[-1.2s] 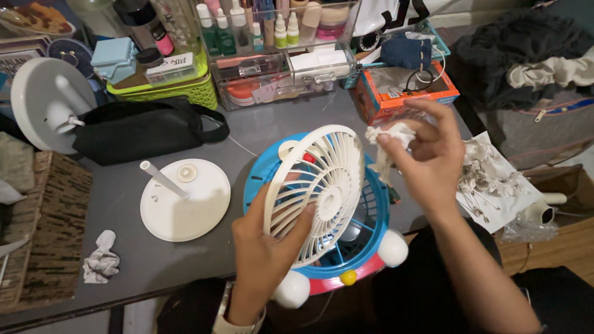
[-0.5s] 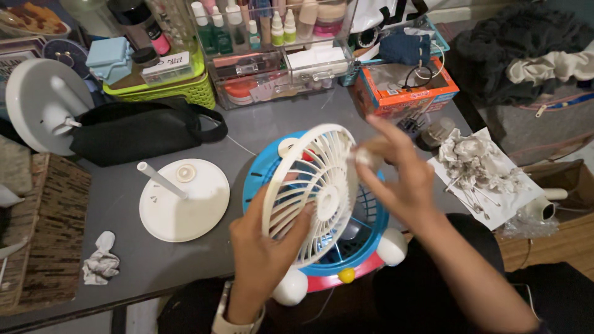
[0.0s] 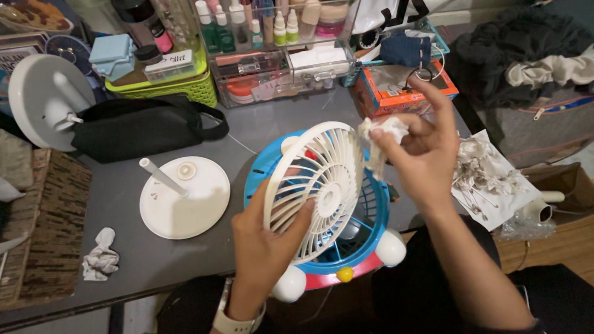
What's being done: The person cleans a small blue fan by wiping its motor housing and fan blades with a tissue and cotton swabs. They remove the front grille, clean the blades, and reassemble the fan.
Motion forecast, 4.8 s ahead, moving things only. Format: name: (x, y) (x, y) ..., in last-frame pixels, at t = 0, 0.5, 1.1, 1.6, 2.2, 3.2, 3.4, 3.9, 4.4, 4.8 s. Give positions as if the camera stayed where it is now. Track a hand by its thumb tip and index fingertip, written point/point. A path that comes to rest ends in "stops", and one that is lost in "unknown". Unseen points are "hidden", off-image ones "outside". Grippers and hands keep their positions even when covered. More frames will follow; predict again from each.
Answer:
white round fan grille: (316, 192) (320, 191) (325, 194) (328, 197) (323, 195) (323, 196) (329, 198) (334, 199) (332, 179) (310, 183)
crumpled white tissue: (382, 138) (368, 158) (396, 156) (372, 145) (364, 165) (358, 163) (359, 144) (405, 169) (395, 174) (379, 186)
left hand: (313, 203)/(296, 171) (317, 203)/(302, 174) (320, 205)/(306, 174) (325, 208)/(311, 181) (319, 202)/(303, 173) (322, 204)/(305, 175) (326, 204)/(309, 175) (330, 205)/(314, 171) (322, 213)/(299, 165) (308, 202)/(291, 178)
right hand: (371, 137)/(410, 84) (360, 158)/(387, 105) (393, 146)/(411, 94) (360, 149)/(406, 99) (358, 166)/(386, 116) (352, 163)/(376, 112) (353, 149)/(371, 104) (393, 153)/(389, 119) (386, 147)/(375, 143) (372, 161)/(366, 146)

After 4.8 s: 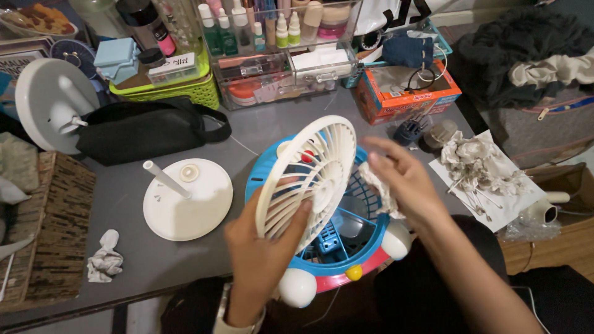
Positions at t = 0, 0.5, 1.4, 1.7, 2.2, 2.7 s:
crumpled white tissue: (379, 187) (366, 188) (365, 196) (373, 174) (359, 168) (349, 194)
left hand: (307, 205)/(290, 181) (304, 205)/(281, 173) (309, 206)/(289, 175) (312, 207)/(291, 174) (313, 208)/(294, 176) (309, 203)/(289, 173)
right hand: (371, 163)/(365, 148) (359, 180)/(357, 165) (359, 178)/(355, 172) (377, 156)/(376, 146) (362, 157)/(362, 148) (357, 171)/(355, 161)

